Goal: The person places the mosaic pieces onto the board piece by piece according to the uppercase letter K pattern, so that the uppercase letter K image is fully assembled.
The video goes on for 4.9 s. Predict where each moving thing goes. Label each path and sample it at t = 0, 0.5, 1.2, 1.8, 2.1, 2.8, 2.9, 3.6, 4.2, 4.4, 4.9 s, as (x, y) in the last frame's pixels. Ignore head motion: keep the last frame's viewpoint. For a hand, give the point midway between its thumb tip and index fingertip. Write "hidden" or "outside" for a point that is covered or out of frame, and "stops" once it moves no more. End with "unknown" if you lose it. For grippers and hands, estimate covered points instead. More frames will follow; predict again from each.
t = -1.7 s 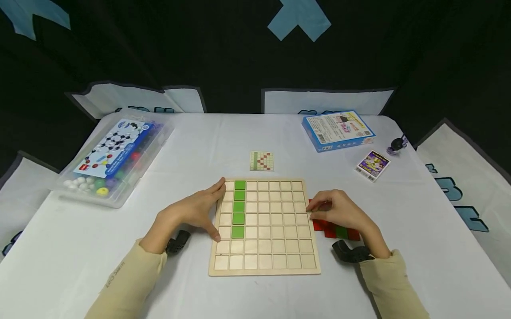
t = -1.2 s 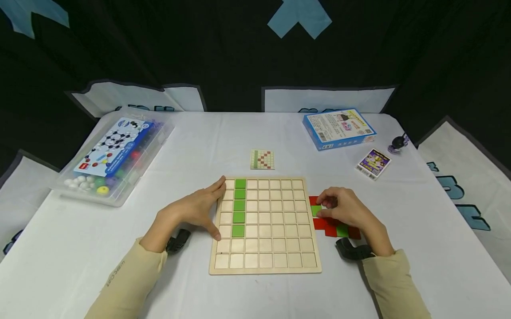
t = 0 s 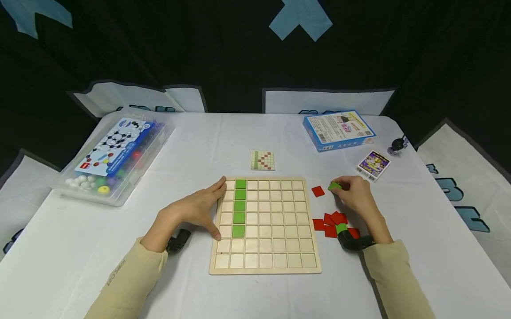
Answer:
green square mosaic tile: (334, 187) (319, 188) (261, 204) (236, 242) stops
green square mosaic tile: (341, 228) (341, 228) (341, 228) (341, 228) (341, 228) (341, 228) (341, 228) (341, 226) (340, 225) (340, 217) (342, 213)
red square mosaic tile: (342, 219) (342, 219) (342, 219) (342, 219) (342, 219) (342, 219) (342, 219) (342, 217) (343, 215) (348, 200) hidden
red square mosaic tile: (336, 216) (336, 216) (336, 216) (336, 216) (336, 216) (336, 216) (336, 216) (336, 214) (337, 213) (338, 207) (339, 199)
right hand: (326, 186) (311, 186) (255, 200) (232, 241) (232, 243) (243, 237) (246, 237) (300, 224) (333, 222) (334, 217) (336, 213)

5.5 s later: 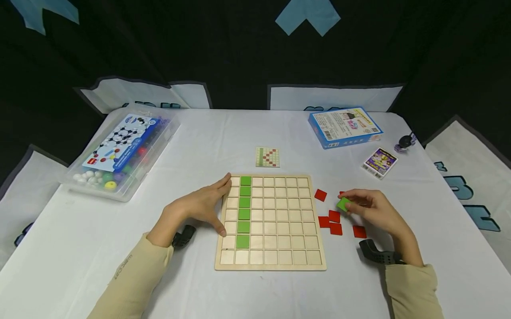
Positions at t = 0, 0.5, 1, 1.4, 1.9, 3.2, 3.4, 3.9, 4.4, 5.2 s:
green square mosaic tile: (343, 205) (322, 199) (272, 220) (241, 248) (240, 259) stops
right hand: (334, 201) (313, 196) (266, 217) (234, 244) (235, 256) (242, 256) (241, 253) (244, 254) (311, 191) (313, 199)

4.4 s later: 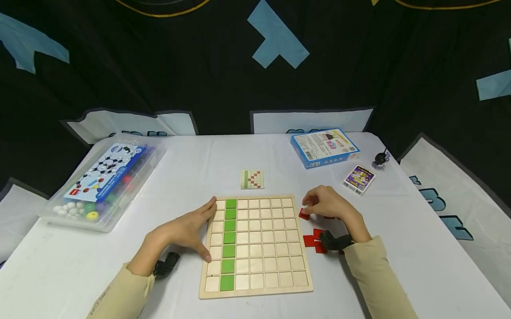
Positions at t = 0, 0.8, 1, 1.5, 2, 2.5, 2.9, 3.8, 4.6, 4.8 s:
red square mosaic tile: (304, 214) (304, 215) (305, 213) (308, 201) (290, 199) (244, 229) (242, 236) stops
right hand: (295, 208) (297, 215) (298, 214) (300, 198) (282, 196) (238, 226) (237, 235) (266, 209) (336, 213) (333, 213)

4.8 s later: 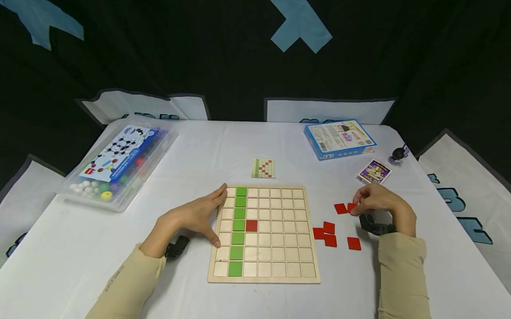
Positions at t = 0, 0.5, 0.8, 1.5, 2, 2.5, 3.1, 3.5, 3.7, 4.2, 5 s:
red square mosaic tile: (352, 208) (343, 191) (326, 184) (274, 196) (264, 213) stops
red square mosaic tile: (341, 208) (341, 208) (341, 208) (341, 208) (341, 208) (341, 208) (341, 208) (341, 208) (341, 208) (345, 195) (307, 188)
right hand: (345, 208) (334, 190) (322, 181) (269, 194) (257, 211) (262, 205) (309, 193) (332, 201) (334, 207) (337, 195) (301, 186)

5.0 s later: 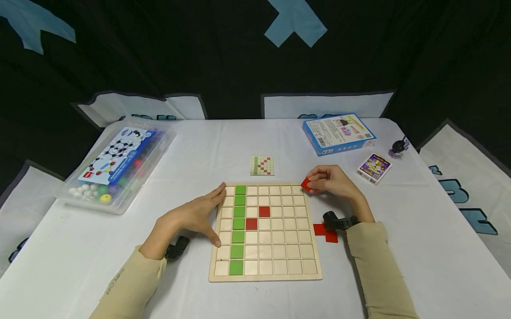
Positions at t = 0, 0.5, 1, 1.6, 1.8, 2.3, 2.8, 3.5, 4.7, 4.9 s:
red square mosaic tile: (307, 184) (275, 194) (275, 200) stops
red square mosaic tile: (329, 223) (329, 223) (329, 223) (329, 223) (329, 223) (329, 223) (329, 222) (331, 217) (338, 197) (332, 194)
right hand: (300, 183) (270, 193) (271, 199) (281, 192) (299, 189) (321, 202) (320, 219) (324, 215) (328, 197) (324, 191)

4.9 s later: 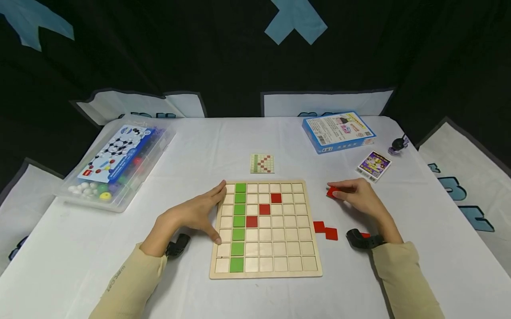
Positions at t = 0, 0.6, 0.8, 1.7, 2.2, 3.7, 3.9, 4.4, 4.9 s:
red square mosaic tile: (332, 192) (305, 179) (298, 177) (286, 188) stops
red square mosaic tile: (319, 227) (319, 227) (319, 227) hidden hidden (320, 216) (325, 209) (333, 197) (331, 189)
right hand: (324, 189) (299, 176) (291, 176) (280, 185) (290, 180) (315, 217) (319, 210) (324, 199) (324, 188)

